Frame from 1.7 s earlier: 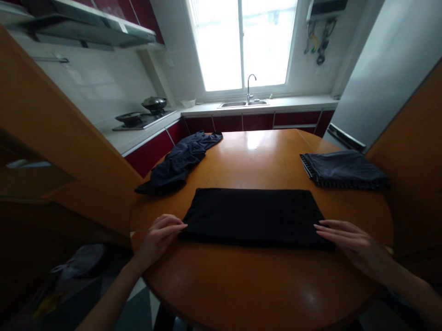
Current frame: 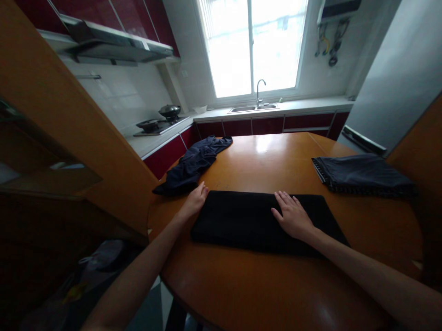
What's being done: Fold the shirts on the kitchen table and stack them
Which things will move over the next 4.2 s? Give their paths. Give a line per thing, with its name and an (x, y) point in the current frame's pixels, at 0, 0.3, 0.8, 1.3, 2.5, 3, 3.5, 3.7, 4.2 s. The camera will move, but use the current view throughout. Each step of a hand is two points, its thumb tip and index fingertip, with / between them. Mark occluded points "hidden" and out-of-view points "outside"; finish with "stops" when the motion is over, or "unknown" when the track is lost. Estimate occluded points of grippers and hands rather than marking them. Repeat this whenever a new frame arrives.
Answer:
left hand: (207, 187)/(207, 183) (222, 185)/(219, 190) (218, 187)/(212, 191) (265, 207)/(268, 193) (268, 211)/(272, 198) (282, 243)/(285, 212) (282, 263)/(292, 229) (280, 227)/(287, 218) (269, 214)/(267, 196)
right hand: (273, 208)/(275, 193) (273, 208)/(275, 194) (274, 208)/(276, 194) (267, 212)/(265, 194) (310, 205)/(318, 193) (288, 223)/(285, 203) (316, 196)/(316, 185) (310, 190)/(308, 185) (309, 194)/(306, 193)

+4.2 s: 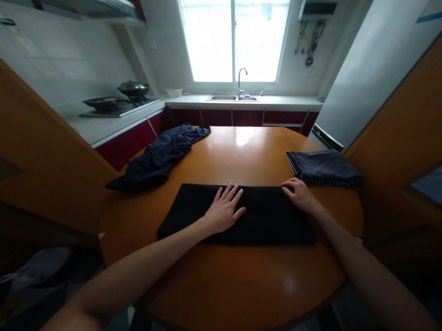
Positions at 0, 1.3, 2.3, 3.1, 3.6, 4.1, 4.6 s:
black shirt: (237, 214) (240, 214) (213, 216) (205, 213) (205, 216) stops
left hand: (245, 208)/(243, 190) (246, 208)/(247, 191) (226, 195)/(229, 174) (193, 189)/(197, 179) (185, 194)/(184, 181) (183, 218)/(187, 194) (177, 216)/(182, 194)
right hand: (282, 188)/(280, 187) (290, 184)/(291, 174) (218, 177)/(218, 170) (221, 182)/(222, 186) (220, 186)/(220, 187) (220, 183)/(220, 187) (223, 179)/(224, 183)

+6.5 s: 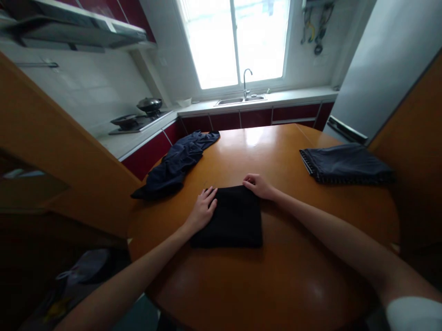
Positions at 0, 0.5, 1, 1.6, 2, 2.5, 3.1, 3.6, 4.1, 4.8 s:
black shirt: (230, 217) (259, 207) (257, 205) (254, 207) (254, 207) (254, 207) (254, 207) (255, 205) (253, 204) (247, 202)
left hand: (216, 199)/(217, 189) (231, 183)/(231, 183) (228, 181)/(228, 188) (254, 209)/(257, 191) (258, 240)/(267, 218) (251, 238)/(264, 233) (244, 205)/(240, 187) (256, 220)/(258, 198) (252, 231)/(273, 221) (253, 201)/(252, 187)
right hand: (243, 183)/(243, 185) (265, 173)/(266, 175) (265, 173)/(267, 177) (261, 178)/(265, 180) (268, 171)/(267, 176) (264, 178)/(266, 180) (248, 195)/(246, 184) (269, 169)/(268, 176) (269, 177)/(271, 180) (259, 203)/(256, 209)

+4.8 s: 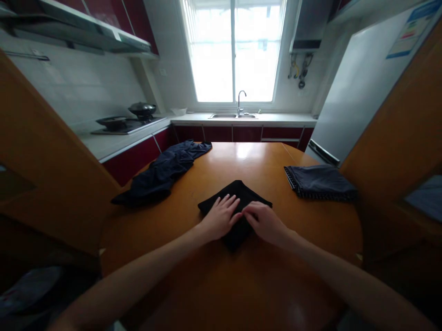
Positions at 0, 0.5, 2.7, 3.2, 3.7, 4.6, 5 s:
black shirt: (235, 211) (235, 212) (315, 160) (323, 162) (322, 170) (316, 172) (316, 172)
left hand: (241, 212)/(240, 198) (253, 256)/(270, 233) (288, 161)/(280, 156) (304, 161)/(294, 155) (310, 169)/(296, 160) (330, 192)/(333, 181) (328, 203)/(333, 188)
right hand: (246, 214)/(243, 219) (254, 198)/(255, 199) unknown

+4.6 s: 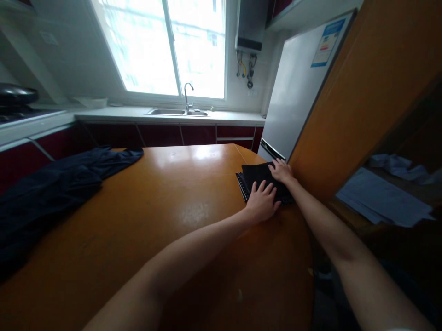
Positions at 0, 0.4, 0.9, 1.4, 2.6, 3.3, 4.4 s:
navy blue shirt: (59, 189) (59, 189) (59, 189) (59, 189) (59, 189) (59, 189) (55, 203)
left hand: (282, 203)/(283, 190) (282, 216)/(284, 197) (212, 219)/(220, 210) (191, 235)/(199, 224) (188, 226)/(194, 218) (178, 225)/(184, 211) outside
right hand: (270, 165)/(272, 160) (268, 166)/(272, 163) (284, 180)/(286, 174) (266, 161)/(271, 158) (197, 217)/(200, 200) (181, 224)/(183, 211) (187, 224)/(188, 213)

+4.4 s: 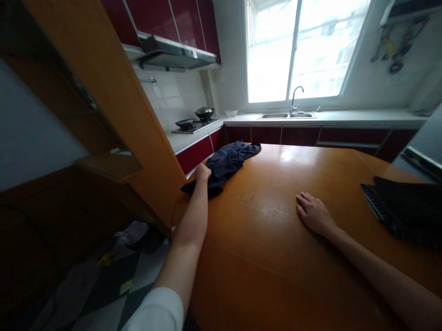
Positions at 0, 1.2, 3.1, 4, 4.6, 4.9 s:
navy blue shirt: (224, 164) (260, 171) (297, 198) (295, 198) stops
left hand: (209, 172)/(205, 169) (272, 187)/(269, 180) (262, 176)/(265, 177) (281, 184)/(281, 178) (278, 185)/(279, 178) (276, 182)/(280, 176)
right hand: (298, 206)/(297, 197) (293, 202)/(288, 192) (330, 169)/(328, 169) (292, 189)/(288, 186) (294, 191)/(290, 189) (294, 191)/(289, 189)

